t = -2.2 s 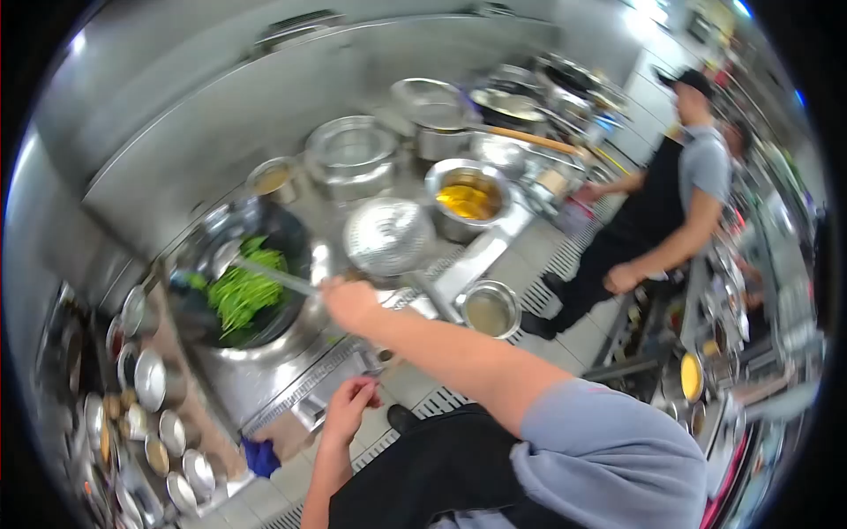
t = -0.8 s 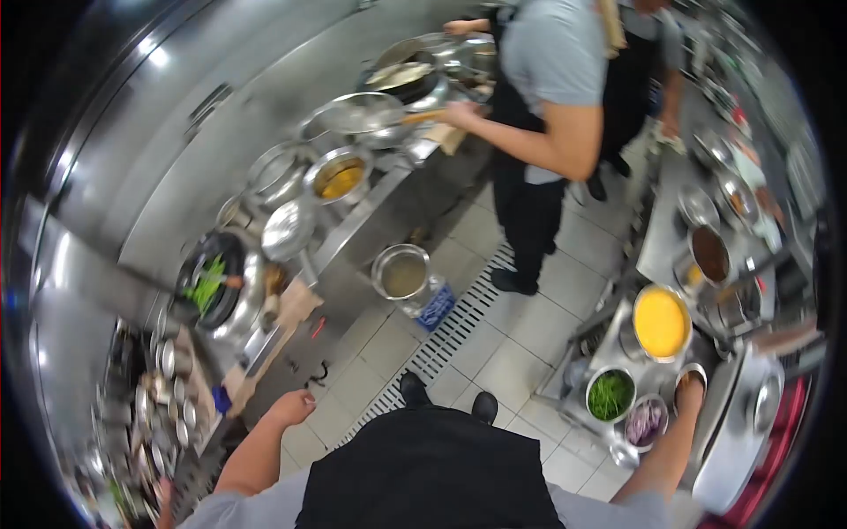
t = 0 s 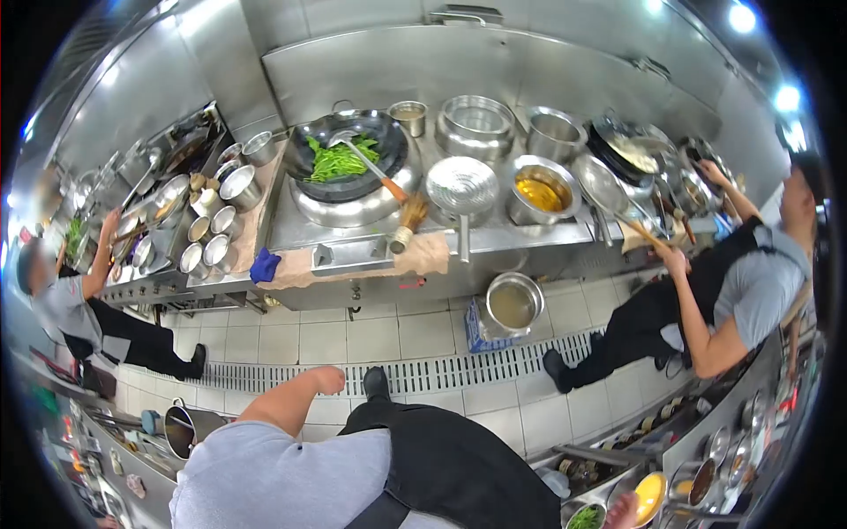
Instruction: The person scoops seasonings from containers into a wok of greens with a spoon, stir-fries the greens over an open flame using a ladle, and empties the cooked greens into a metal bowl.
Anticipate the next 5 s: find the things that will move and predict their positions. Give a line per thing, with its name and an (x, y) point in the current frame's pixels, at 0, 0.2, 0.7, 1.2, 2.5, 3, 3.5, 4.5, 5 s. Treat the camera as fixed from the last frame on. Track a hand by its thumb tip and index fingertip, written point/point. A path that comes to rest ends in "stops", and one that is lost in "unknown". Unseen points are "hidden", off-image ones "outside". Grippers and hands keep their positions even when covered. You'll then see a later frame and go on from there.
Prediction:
dark blue cloth: (265, 266) (265, 266) (265, 266) (265, 257) (203, 309) (194, 310) (196, 294) (208, 286) (216, 269)
small metal seasoning spoon: hidden hidden hidden (224, 248) (224, 248) (222, 232) (226, 225) (229, 201) (321, 142)
left hand: (341, 384)/(339, 387) (319, 375)/(318, 380) (260, 309)/(255, 303) (272, 256)/(264, 255) (187, 301)/(202, 295) (179, 308)/(189, 295) (177, 288)/(202, 282) (197, 277)/(212, 274) (206, 258)/(219, 259)
right hand: (624, 494)/(618, 497) (491, 378)/(493, 384) (336, 231)/(348, 235) (318, 231)/(321, 231) (215, 237)/(213, 237) (207, 219)/(209, 225) (221, 205)/(219, 211) (234, 179)/(229, 185) (310, 133)/(316, 137)

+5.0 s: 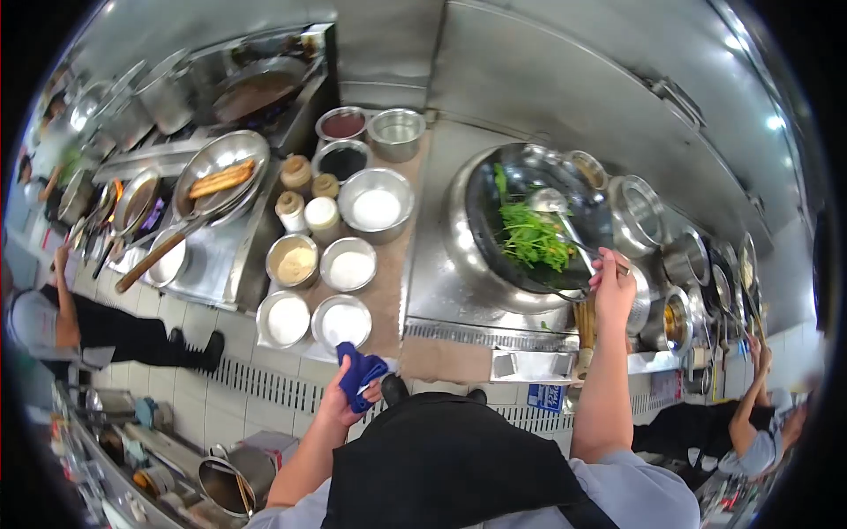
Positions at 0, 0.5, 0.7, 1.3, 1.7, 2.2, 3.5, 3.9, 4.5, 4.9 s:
long metal ladle with wooden handle: (578, 243) (578, 243) (578, 243) (586, 249) (581, 267) (623, 304) (567, 262) (583, 249) (580, 276) (600, 218)
large black wok: (539, 218) (539, 218) (539, 218) (539, 218) (544, 220) (550, 243) (547, 224) (556, 225) (572, 229) (572, 229)
leafy greens: (535, 238) (535, 238) (535, 238) (535, 238) (547, 220) (579, 249) (561, 235) (571, 232) (594, 238) (579, 232)
dark blue cloth: (359, 374) (341, 405) (348, 415) (513, 338) (562, 312) (571, 337) (549, 296) (548, 298) (558, 304) (557, 306)
small metal seasoning spoon: (589, 251) (304, 255) (304, 265) stops
left hand: (339, 353)/(371, 363) (319, 390)/(351, 395) (327, 401)/(356, 405) (497, 317)/(516, 324) (558, 289)/(564, 300) (581, 313)/(574, 316) (556, 282)/(550, 286) (556, 282)/(550, 287) (560, 290)/(558, 294) (561, 291)/(558, 299)
right hand: (605, 252)/(596, 251) (318, 253)/(314, 249) (352, 271)/(350, 263) (624, 314)/(626, 292) (625, 324)/(623, 305) (680, 364)/(676, 342) (612, 322)/(609, 294) (614, 312)/(609, 308) (629, 333)/(626, 317) (625, 264)/(622, 261)

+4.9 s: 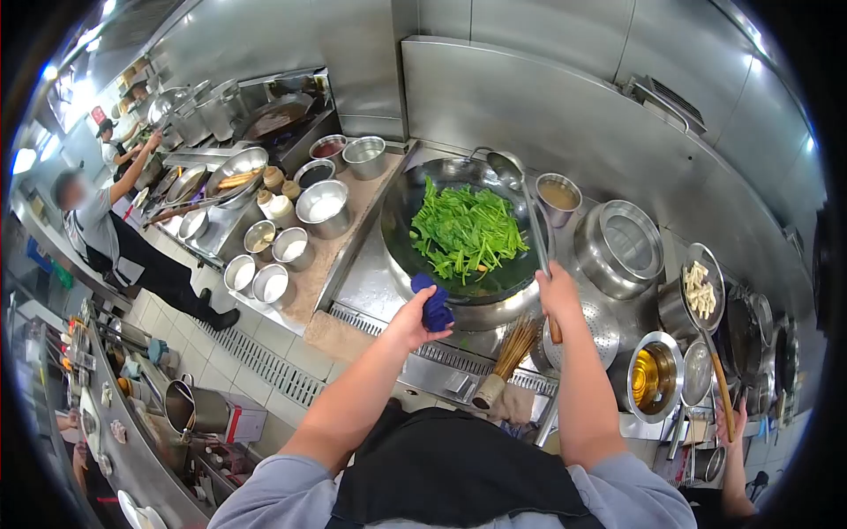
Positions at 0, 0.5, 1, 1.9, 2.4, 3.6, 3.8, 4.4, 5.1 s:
long metal ladle with wooden handle: (536, 231) (487, 277) (498, 285) (515, 280) (516, 280) (470, 274) (506, 270) (520, 251) (470, 249)
large black wok: (466, 230) (457, 224) (443, 257) (454, 246) (452, 249) (457, 225) stops
leafy greens: (466, 230) (438, 217) (460, 207) (479, 209) (484, 198) (433, 219) (439, 228) (445, 223) (444, 231)
dark blue cloth: (433, 304) (445, 298) (407, 348) (408, 339) (405, 344) (402, 326) stops
left hand: (433, 287)/(441, 299) (449, 288)/(448, 289) (418, 337)/(416, 335) (416, 326)/(415, 326) (416, 331)/(415, 329) (412, 308)/(413, 322) stops
right hand: (536, 274)/(540, 274) (537, 337)/(543, 317) (523, 355)/(539, 334) (551, 340)/(554, 322) (551, 349)/(555, 326) (491, 342)/(503, 315) (515, 329)/(525, 306) (511, 316)/(527, 297) (492, 297)/(494, 275)

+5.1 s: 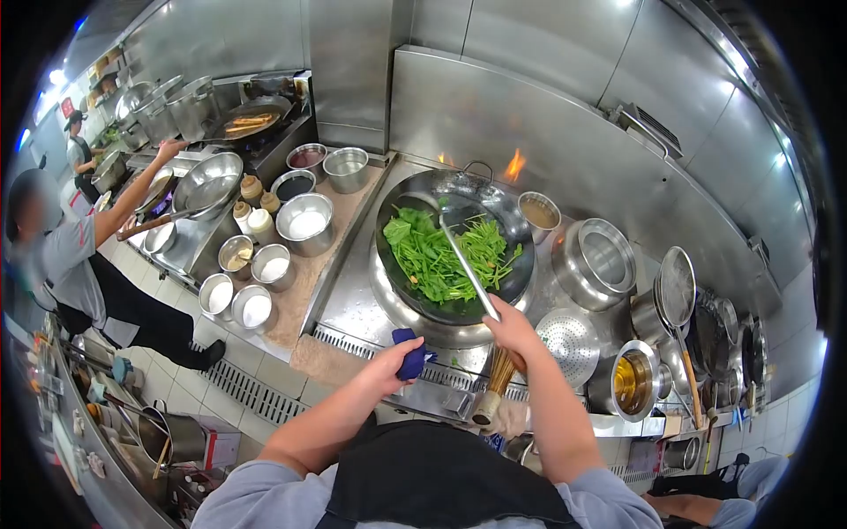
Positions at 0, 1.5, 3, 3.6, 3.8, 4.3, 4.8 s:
long metal ladle with wooden handle: (470, 272) (531, 348) (487, 299) (488, 284) (523, 302) (506, 313) (503, 304)
large black wok: (454, 246) (450, 268) (458, 248) (458, 248) (458, 248) (457, 245) (460, 265)
leafy greens: (447, 255) (454, 276) (437, 260) (442, 266) (455, 268) (457, 257) (467, 249)
dark blue cloth: (410, 356) (436, 339) (403, 358) (398, 334) (401, 340) (433, 323) (432, 347)
left hand: (418, 338)/(419, 348) (441, 320)/(439, 325) (409, 336)/(418, 346) (395, 313)/(411, 314) (403, 316)/(412, 323) (441, 303)/(440, 308) (437, 334)/(434, 334)
right hand: (493, 320)/(493, 297) (588, 393)/(587, 372) (503, 350)/(509, 332) (535, 327)/(530, 305) (574, 359)/(572, 333) (549, 378)/(553, 354) (539, 366)/(545, 343)

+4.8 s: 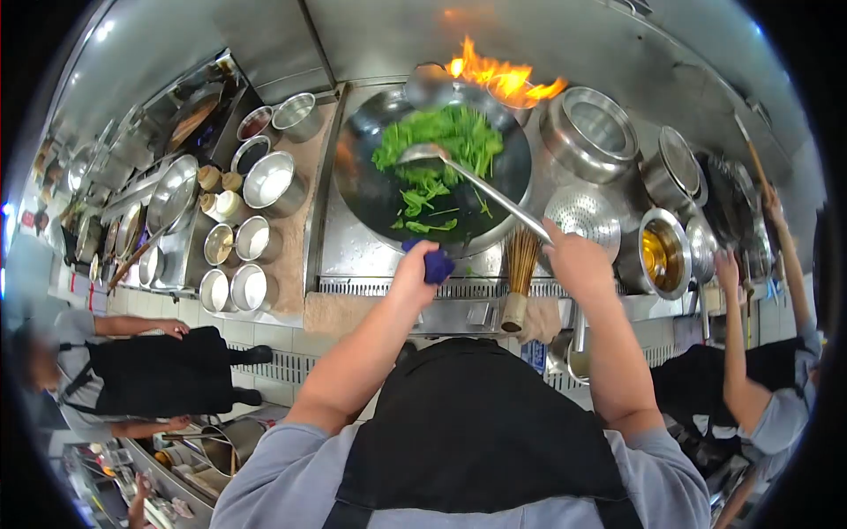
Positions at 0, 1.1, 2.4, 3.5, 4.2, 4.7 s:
long metal ladle with wooden handle: (494, 194) (518, 174) (460, 187) (490, 191) (532, 220) (493, 233)
large black wok: (434, 167) (428, 160) (418, 155) (425, 157) (408, 185) (414, 200)
leafy greens: (437, 148) (430, 163) (419, 171) (424, 162) (392, 213) (400, 197)
dark blue cloth: (434, 263) (431, 240) (400, 296) (451, 248) (453, 269) (460, 319)
left hand: (434, 248)/(432, 249) (436, 220)/(432, 226) (401, 269)/(410, 278) (446, 234)/(447, 235) (450, 253)/(452, 255) (454, 290)/(452, 288)
right hand: (554, 255)/(554, 227) (559, 239)/(560, 210) (520, 258)/(508, 220) (548, 247)/(546, 223) (614, 276)/(589, 233) (579, 283)/(555, 244)

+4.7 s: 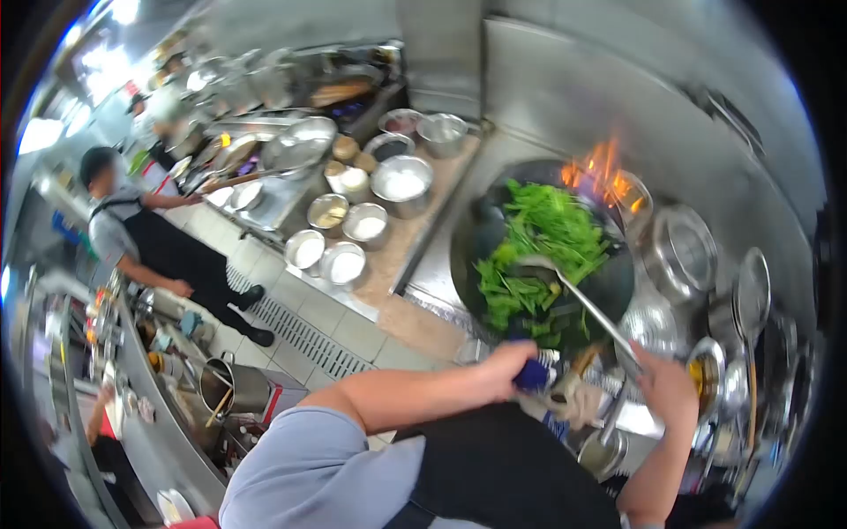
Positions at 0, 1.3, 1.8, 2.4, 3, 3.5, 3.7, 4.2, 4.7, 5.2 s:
long metal ladle with wooden handle: (592, 311) (590, 259) (619, 233) (605, 279) (602, 305) (617, 271) (621, 317) (629, 307) (589, 279) (580, 277)
large black wok: (543, 258) (553, 214) (553, 214) (553, 214) (555, 230) (546, 261) (554, 242) (554, 247) (561, 226) (558, 224)
leafy greens: (540, 251) (537, 221) (541, 223) (547, 230) (562, 238) (586, 233) (581, 262) (590, 223) (555, 237) (551, 226)
dark blue cloth: (531, 373) (512, 339) (504, 338) (503, 323) (539, 310) (504, 365) (527, 317) (514, 341) (527, 297) (498, 330)
left hand: (537, 347)/(535, 344) (526, 312)/(526, 333) (517, 315)/(519, 332) (510, 293)/(516, 309) (544, 296)/(541, 296) (515, 342)/(512, 340) (531, 298)/(528, 302) (523, 324)/(521, 325) (532, 273)/(532, 287) (504, 317)/(517, 320)
right hand: (640, 377)/(635, 338) (604, 334)/(612, 304) (620, 282)/(627, 256) (640, 350)/(645, 320) (637, 366)/(641, 341) (643, 346)/(650, 318) (667, 378)/(668, 350) (656, 376)/(664, 354) (590, 340)/(600, 319) (589, 341)/(598, 317)

